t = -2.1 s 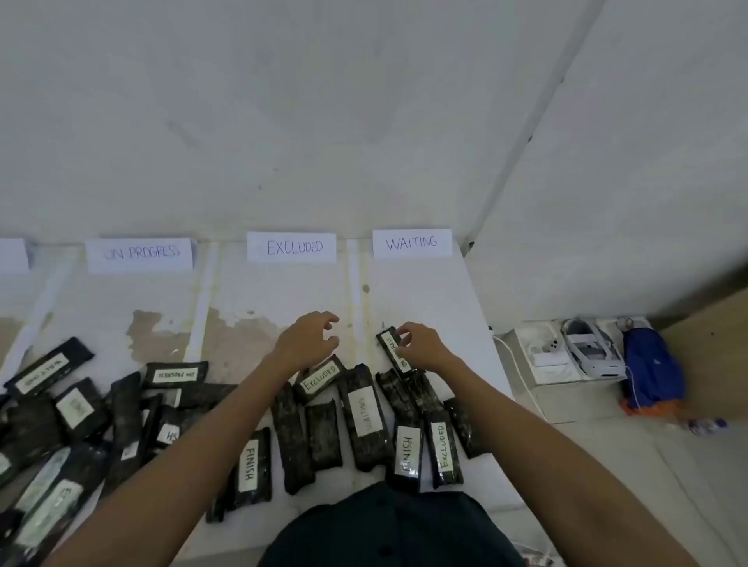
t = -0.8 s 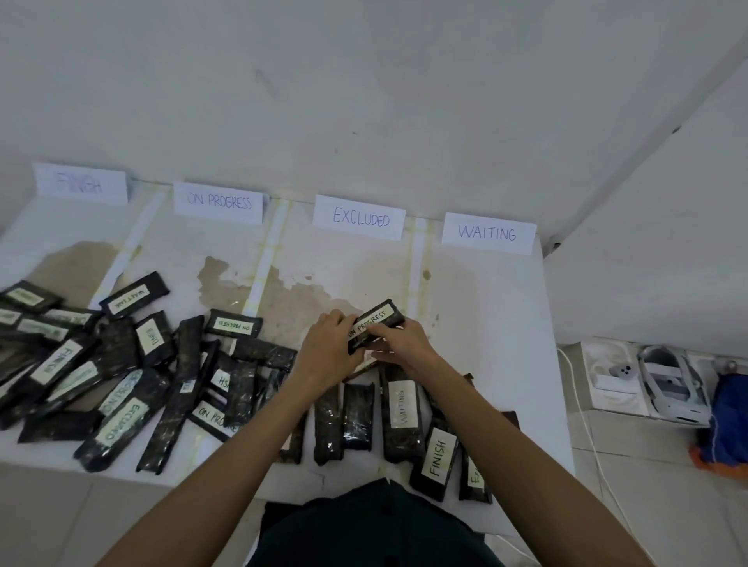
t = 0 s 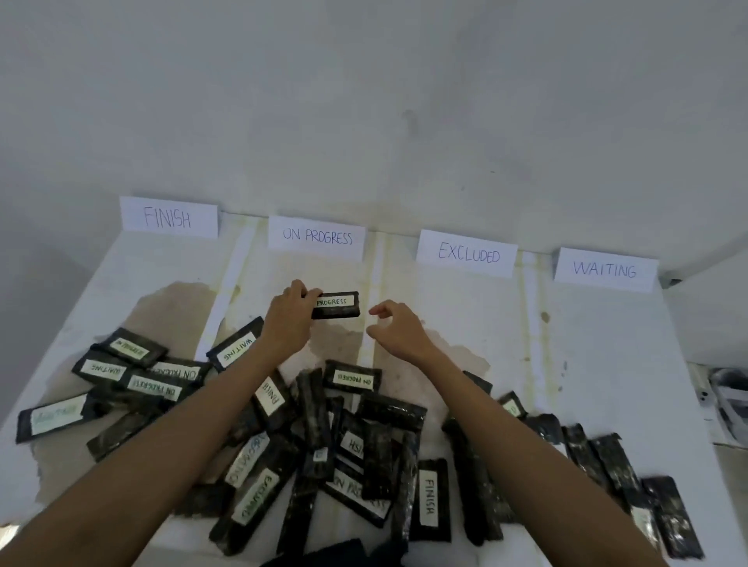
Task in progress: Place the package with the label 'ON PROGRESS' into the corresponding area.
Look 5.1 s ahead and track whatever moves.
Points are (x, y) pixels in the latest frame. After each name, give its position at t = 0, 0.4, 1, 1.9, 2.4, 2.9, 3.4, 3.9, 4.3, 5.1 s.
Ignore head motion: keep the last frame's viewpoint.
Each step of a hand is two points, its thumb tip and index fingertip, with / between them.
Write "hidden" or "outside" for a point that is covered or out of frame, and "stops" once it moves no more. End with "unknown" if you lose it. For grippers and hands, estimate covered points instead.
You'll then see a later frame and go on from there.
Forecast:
black package labeled ON PROGRESS: (332, 305) (344, 273) (337, 272) stops
black package labeled WAITING: (238, 345) (238, 345) (238, 345) (264, 337) (299, 358) (416, 353) (589, 351) (643, 319) stops
left hand: (305, 319)/(315, 290) (316, 280)/(329, 256) (294, 298)/(299, 276) (271, 356)/(249, 327) (287, 352)/(285, 350) (387, 333)/(373, 312) (503, 341)/(502, 309) (582, 332)/(583, 302) (584, 327)/(580, 302) (569, 397)/(568, 368)
right hand: (370, 329)/(370, 315) (360, 292)/(363, 268) (341, 303)/(341, 280) (291, 346)/(301, 333) (302, 364)/(314, 346) (428, 379)/(426, 337) (608, 377)/(598, 338) (664, 340)/(652, 313) (655, 334)/(643, 304) (615, 433)/(607, 398)

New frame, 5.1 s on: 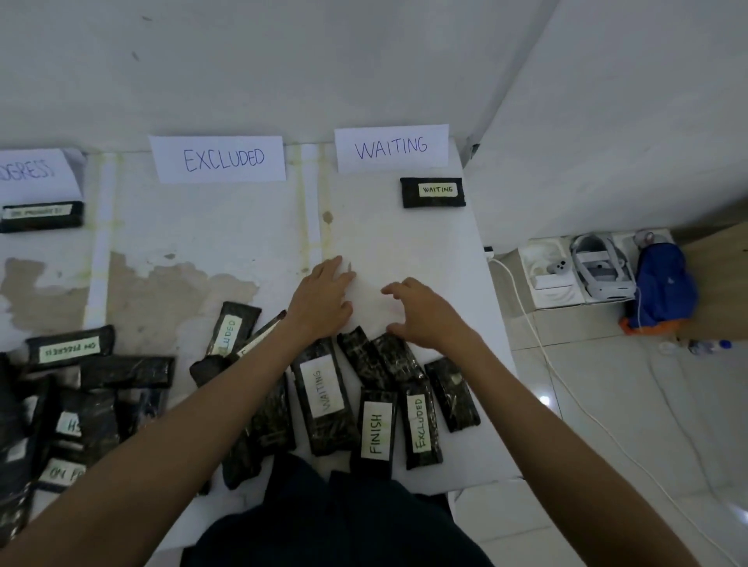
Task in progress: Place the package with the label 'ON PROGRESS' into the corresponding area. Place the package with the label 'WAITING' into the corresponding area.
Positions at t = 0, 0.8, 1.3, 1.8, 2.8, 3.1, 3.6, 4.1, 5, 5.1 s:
black package labeled FINISH: (399, 359) (364, 328) (356, 321) (313, 325) outside outside outside outside stops
left hand: (347, 300)/(350, 268) (358, 330)/(358, 311) (324, 307)/(326, 288) (314, 338)/(304, 298) outside outside outside outside outside outside
right hand: (386, 325)/(383, 290) (358, 342)/(358, 309) (358, 346)/(364, 309) (305, 344)/(307, 329) outside outside outside outside outside outside

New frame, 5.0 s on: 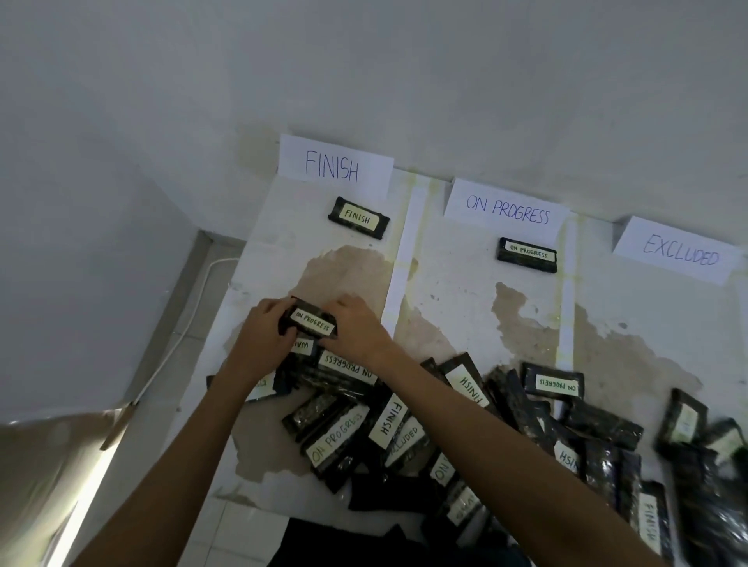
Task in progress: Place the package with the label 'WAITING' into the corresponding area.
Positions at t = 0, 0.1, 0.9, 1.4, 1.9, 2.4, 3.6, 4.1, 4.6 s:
black package labeled ON PROGRESS: (310, 320) (309, 321) (532, 343) (599, 334) (525, 290) (530, 293) (561, 299) (531, 288) (532, 291)
black package labeled ON PROGRESS: (543, 382) (543, 382) (543, 382) (543, 382) (543, 382) (543, 382) (505, 323) (471, 250) (474, 245)
left hand: (290, 328)/(293, 300) (290, 330)/(294, 300) (484, 344)/(477, 302) (537, 338)/(540, 304) (488, 308)/(485, 270) (488, 323)/(483, 287) (489, 343)/(493, 305) (451, 253)/(469, 227) (459, 253)/(469, 228)
right hand: (317, 343)/(324, 313) (319, 338)/(325, 314) (548, 368)/(540, 330) (617, 359)/(607, 324) (542, 306)/(536, 280) (548, 320)/(540, 292) (522, 331)/(526, 320) (522, 298)/(520, 285) (523, 311)/(517, 301)

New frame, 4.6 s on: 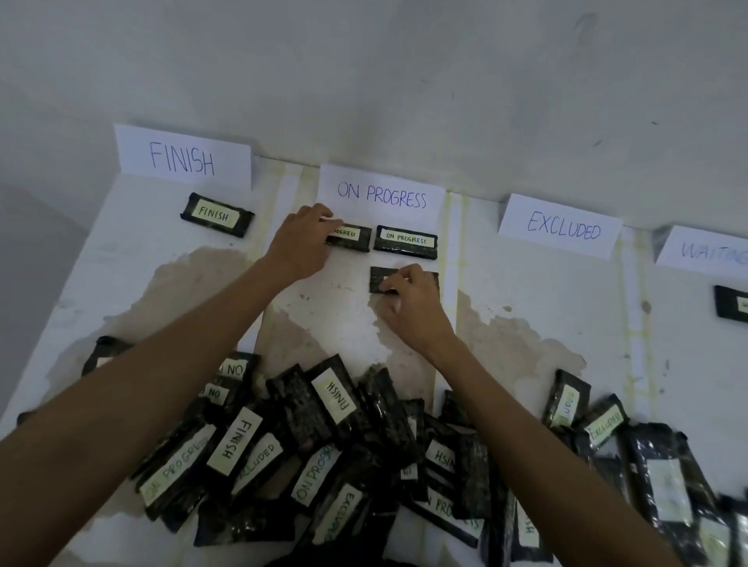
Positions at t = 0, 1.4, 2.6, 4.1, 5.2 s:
black package labeled WAITING: (389, 415) (324, 446) (658, 350) (675, 295) (675, 295)
black package labeled FINISH: (693, 471) (693, 471) (693, 471) (693, 471) (717, 423)
left hand: (326, 245)/(336, 216) (335, 428)/(340, 404) (619, 342)/(614, 319) (640, 398)/(636, 364) (698, 432)/(694, 411)
right hand: (389, 303)/(384, 292) (369, 459)/(359, 401) (692, 375)/(692, 339) (707, 394)/(695, 365) (731, 416)/(725, 400)

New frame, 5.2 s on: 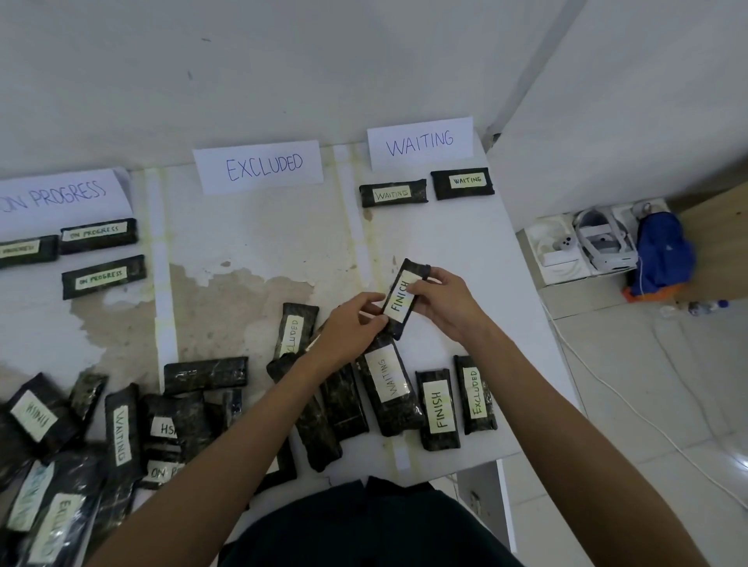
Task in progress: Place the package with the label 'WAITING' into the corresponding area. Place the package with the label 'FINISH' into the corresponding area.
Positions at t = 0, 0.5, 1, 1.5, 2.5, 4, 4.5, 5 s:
black package labeled FINISH: (403, 298) (346, 308) (210, 326) outside outside outside stops
black package labeled ON PROGRESS: outside outside outside outside outside outside outside (27, 290)
left hand: (384, 314)/(387, 296) (322, 305)/(337, 292) (146, 351)/(140, 325) outside outside outside outside outside
right hand: (408, 289)/(409, 275) (375, 315)/(357, 288) (243, 334)/(228, 305) (10, 358)/(5, 325) outside outside outside (87, 286)/(81, 269)

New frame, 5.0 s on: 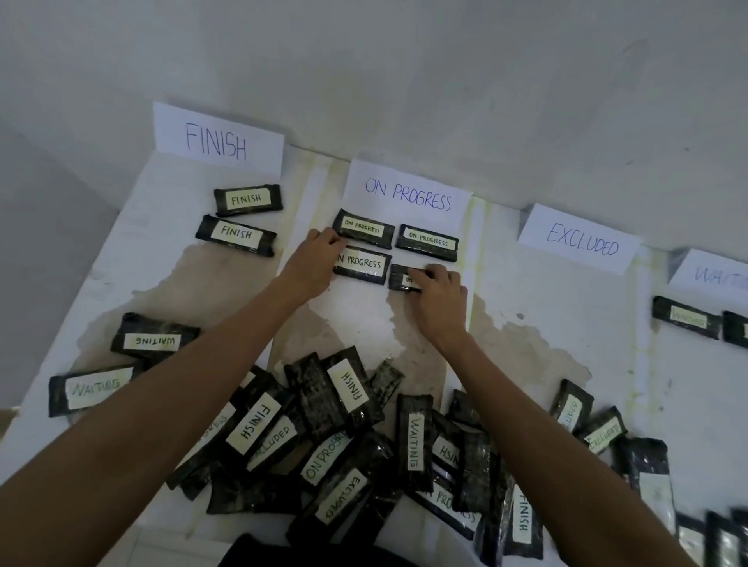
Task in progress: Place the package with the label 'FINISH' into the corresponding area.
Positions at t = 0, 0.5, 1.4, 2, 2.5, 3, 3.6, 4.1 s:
black package labeled FINISH: (349, 386) (349, 386) (228, 334) (170, 215) (189, 190) (176, 188) stops
black package labeled EXCLUDED: (192, 376) (192, 376) (192, 376) (192, 376) (192, 376) (183, 373) (201, 313) (172, 329)
left hand: (324, 270)/(340, 238) (327, 330)/(335, 302) (220, 371)/(209, 315) (146, 238)/(157, 203) (166, 200)/(185, 167) (147, 280)/(161, 247) (170, 328)/(188, 297) (163, 308)/(170, 274)
right hand: (421, 288)/(413, 268) (358, 382)/(363, 338) (223, 348)/(241, 337) (217, 275)/(229, 252) (224, 267)/(226, 246) (218, 392)/(208, 357) (197, 334)/(199, 311) (187, 331)/(175, 311)

